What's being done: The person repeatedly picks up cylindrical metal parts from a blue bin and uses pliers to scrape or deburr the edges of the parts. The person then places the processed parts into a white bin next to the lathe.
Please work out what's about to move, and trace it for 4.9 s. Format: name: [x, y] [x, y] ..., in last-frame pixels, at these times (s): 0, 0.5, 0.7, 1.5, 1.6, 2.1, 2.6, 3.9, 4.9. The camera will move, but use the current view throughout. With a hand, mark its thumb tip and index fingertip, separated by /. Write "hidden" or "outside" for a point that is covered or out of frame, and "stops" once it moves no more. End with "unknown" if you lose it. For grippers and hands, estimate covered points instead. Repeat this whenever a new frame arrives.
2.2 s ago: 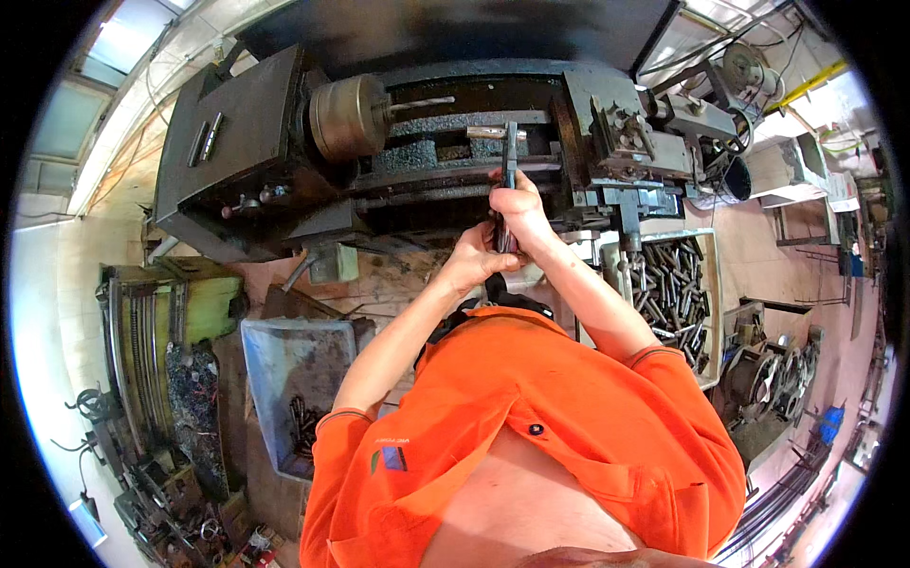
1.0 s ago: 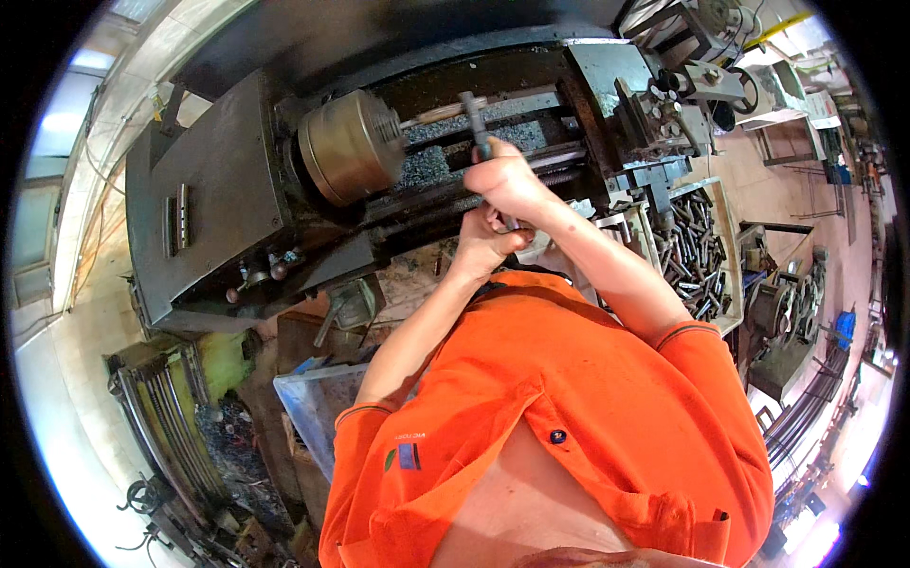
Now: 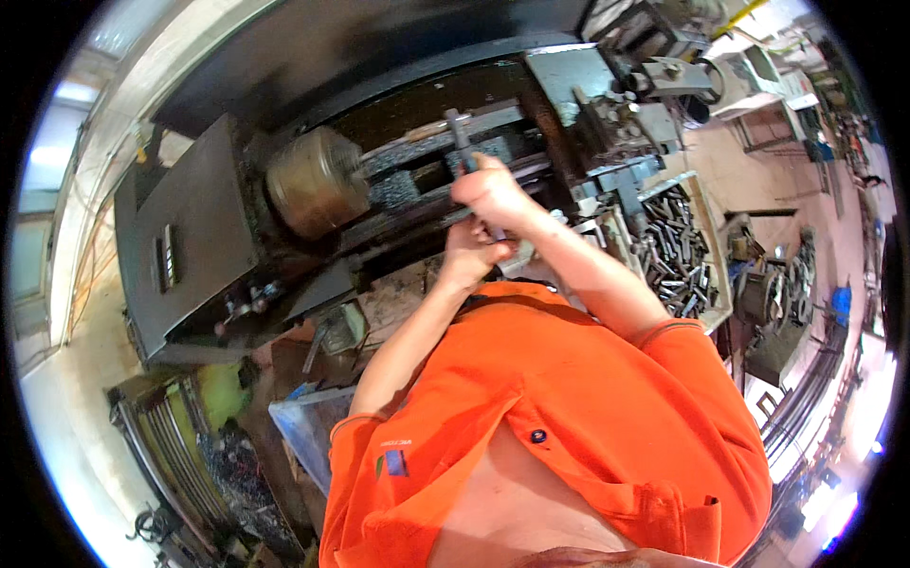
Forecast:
locking pliers: [469, 165] [429, 172] [444, 161] [434, 168] [451, 165] [462, 156] [589, 233] [555, 320] [508, 363]
cylindrical metal sleeve: [435, 128] [392, 140] [415, 130] [399, 139] [419, 130] [429, 123] [608, 198] hidden hidden
left hand: [508, 247]/[497, 239] [483, 239]/[475, 229] [486, 233]/[477, 225] [487, 241]/[481, 229] [499, 240]/[487, 234] [514, 233]/[505, 225] [554, 296]/[544, 239] [419, 418]/[399, 405] [377, 471]/[373, 472]
right hand: [456, 189]/[462, 184] [426, 197]/[427, 200] [429, 201]/[431, 195] [426, 187]/[433, 192] [435, 183]/[439, 183] [454, 173]/[459, 177] [574, 258]/[571, 216] [563, 318]/[543, 326] [520, 344]/[506, 358]

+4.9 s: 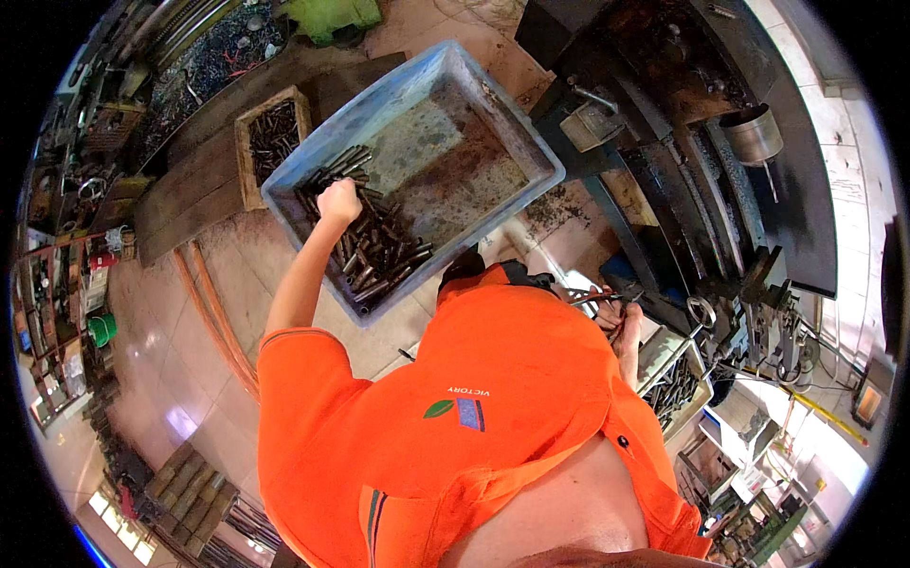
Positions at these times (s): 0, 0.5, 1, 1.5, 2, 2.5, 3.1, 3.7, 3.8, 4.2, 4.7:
locking pliers: [600, 297] [616, 300] [614, 255] [629, 271] [652, 283] [733, 250] [755, 233] [753, 215] [748, 204] [744, 201] [750, 215]
cylindrical metal sleeve: hidden hidden [595, 184] [636, 230] [664, 248] [750, 229] [768, 211] [763, 195] [759, 180] [754, 176] [761, 192]
left hand: [353, 198]/[346, 193] [351, 200]/[338, 198] [574, 185]/[569, 185] [633, 232]/[628, 229] [649, 240]/[643, 225] [703, 290]/[705, 270] [741, 272]/[732, 263] [736, 254]/[726, 247] [738, 250]/[725, 242] [727, 248]/[718, 238] [730, 257]/[725, 248]
right hand: [625, 300]/[609, 292] [634, 299]/[619, 292] [611, 284]/[599, 262] [619, 288]/[615, 288] [640, 290]/[636, 283] [724, 246]/[725, 242] [745, 228]/[743, 230] [737, 210]/[736, 211] [735, 204]/[734, 206] [735, 200]/[730, 202] [738, 209]/[733, 212]

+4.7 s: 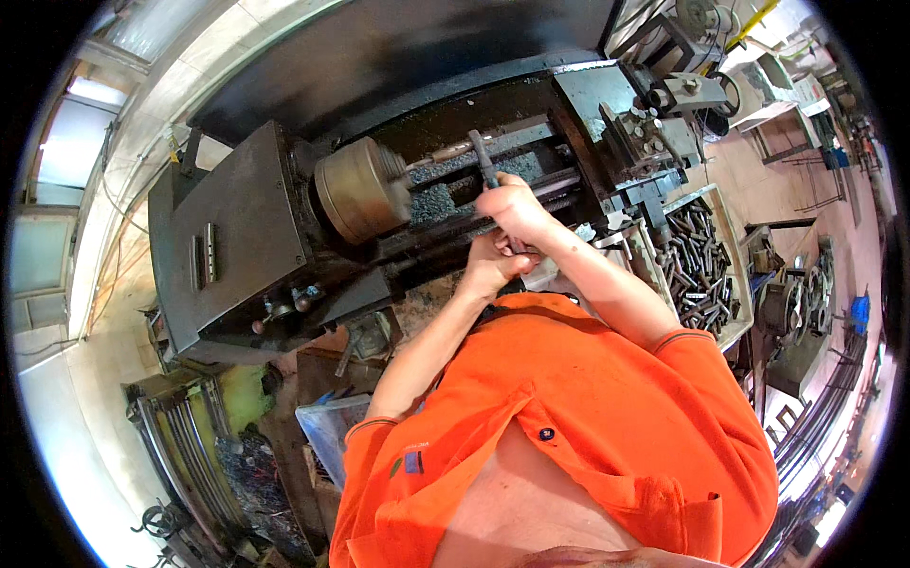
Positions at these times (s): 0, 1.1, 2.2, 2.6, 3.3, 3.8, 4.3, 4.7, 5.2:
locking pliers: [491, 179] [469, 182] [656, 298] [684, 308] [578, 344] [579, 350] [521, 342] [521, 375] [556, 352]
cylindrical metal sleeve: [461, 148] [441, 150] [693, 274] hidden hidden hidden hidden hidden hidden
cylindrical metal sleeve: hidden hidden hidden hidden hidden hidden [359, 453] [464, 380] [518, 351]
left hand: [534, 259]/[523, 250] [521, 253]/[512, 246] [602, 335]/[602, 291] [500, 369]/[479, 357] [382, 471]/[375, 472] [380, 458]/[379, 451] [355, 465]/[357, 458] [456, 399]/[457, 387] [516, 357]/[513, 348]
right hand: [480, 201]/[484, 201] [463, 203]/[469, 201] [647, 300]/[641, 291] [705, 300]/[682, 297] [596, 324]/[574, 335] [592, 339]/[573, 347] [534, 356]/[517, 351] [539, 398]/[531, 389] [564, 373]/[561, 365]

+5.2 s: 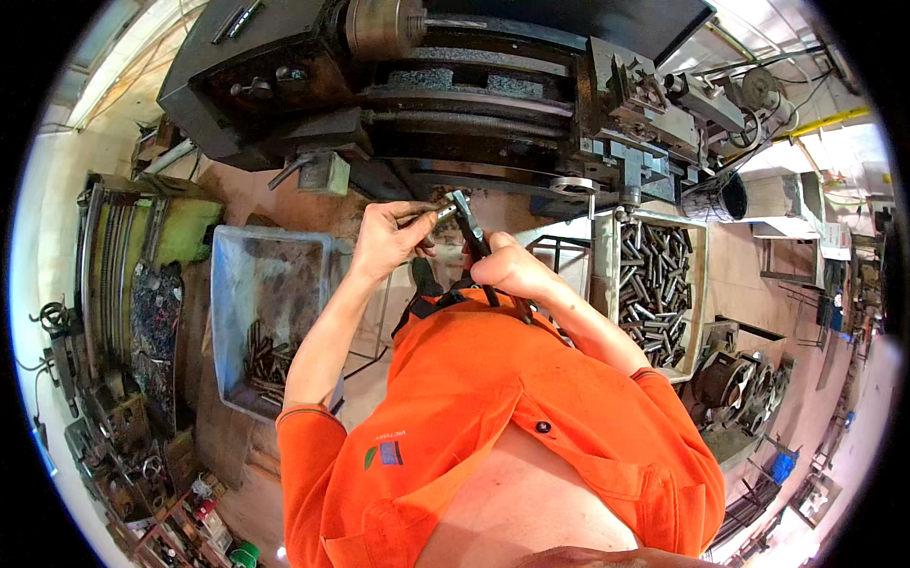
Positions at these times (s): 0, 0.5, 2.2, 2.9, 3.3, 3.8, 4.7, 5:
locking pliers: [478, 243] [494, 171] [478, 69] [478, 68] [482, 66] [478, 63] [527, 76] [577, 161]
cylindrical metal sleeve: [439, 214] [483, 130] [469, 35] [465, 35] [467, 35] [460, 31] [521, 38] [603, 137]
left hand: [435, 214]/[437, 213] [450, 216]/[450, 198] [486, 141]/[492, 131] [485, 138]/[490, 130] [488, 138]/[490, 130] [491, 131]/[488, 132] [521, 147]/[514, 140] [529, 218]/[533, 159]
right hand: [477, 268]/[478, 265] [480, 187]/[481, 187] [468, 85]/[474, 84] [465, 84]/[474, 84] [467, 80]/[473, 82] [466, 76]/[470, 78] [510, 87]/[510, 87] [560, 172]/[568, 138]

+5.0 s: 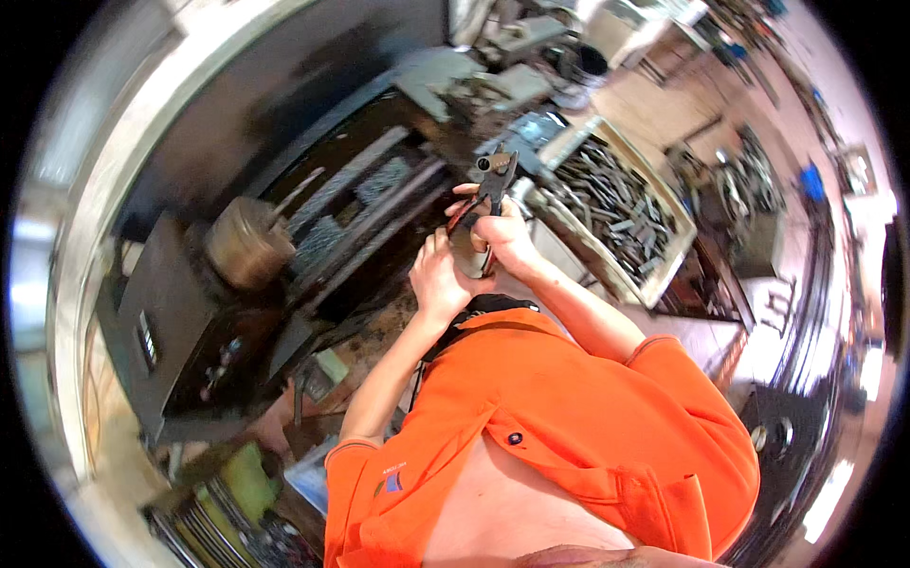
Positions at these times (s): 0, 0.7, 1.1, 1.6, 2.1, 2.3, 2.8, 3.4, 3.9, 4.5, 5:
locking pliers: [483, 203] [598, 226] [550, 271] [483, 324] [486, 348] [489, 341] [449, 359] [479, 331] [453, 303] [416, 205] [381, 173]
cylindrical metal sleeve: hidden hidden hidden hidden hidden hidden [367, 481] [434, 344] [410, 301] [383, 170] [343, 151]
left hand: [490, 276]/[451, 231] [452, 352]/[435, 347] [438, 391]/[419, 389] [408, 532]/[399, 531] [399, 521]/[400, 520] [402, 525]/[402, 526] [366, 504]/[365, 493] [435, 356]/[427, 349] [403, 313]/[398, 307] [461, 273]/[448, 246] [434, 229]/[431, 208]
right hand: [481, 227]/[461, 193] [601, 219]/[587, 221] [561, 248]/[545, 263] [481, 297]/[470, 319] [487, 331]/[485, 349] [489, 323]/[486, 339] [461, 361]/[447, 366] [495, 348]/[488, 343] [465, 324]/[464, 320] [408, 222]/[412, 217] [381, 196]/[382, 186]

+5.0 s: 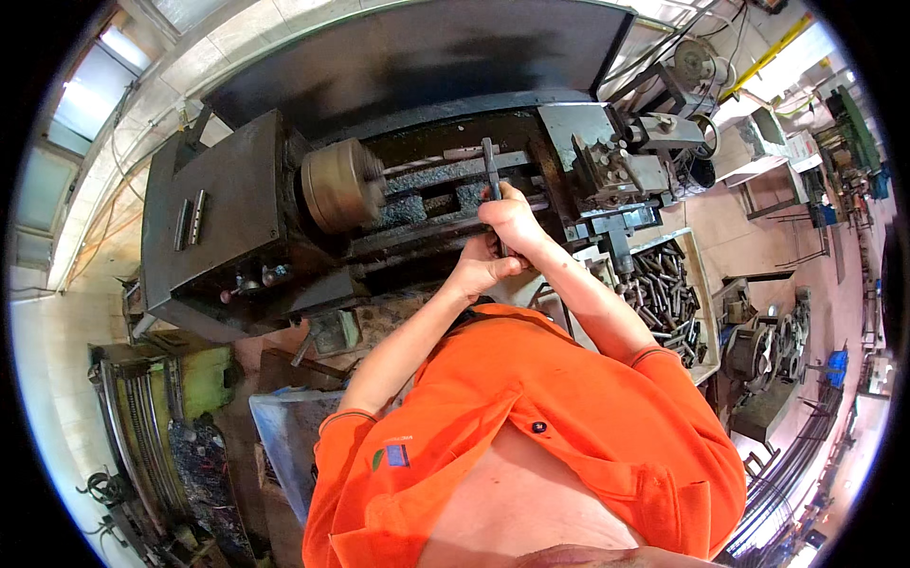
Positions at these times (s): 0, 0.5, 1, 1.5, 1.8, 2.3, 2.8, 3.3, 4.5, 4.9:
locking pliers: [495, 190] [450, 199] [457, 195] [444, 201] [459, 194] [455, 198] [446, 198] [449, 196] [576, 280] [616, 343]
cylindrical metal sleeve: [471, 152] [420, 166] [427, 163] [417, 167] [432, 162] [427, 165] [420, 166] [419, 165] [600, 260] [654, 317]
left hand: [520, 267]/[521, 243] [494, 268]/[488, 258] [497, 270]/[488, 260] [484, 274]/[475, 270] [498, 267]/[483, 264] [495, 272]/[483, 263] [488, 269]/[478, 258] [487, 263]/[480, 259] [540, 332]/[532, 274] [563, 366]/[560, 330]
right hand: [484, 210]/[488, 201] [447, 220]/[453, 212] [453, 218]/[458, 211] [439, 222]/[446, 217] [451, 216]/[457, 212] [448, 218]/[453, 212] [439, 220]/[448, 216] [441, 215]/[446, 213] [563, 292]/[564, 261] [615, 346]/[610, 337]

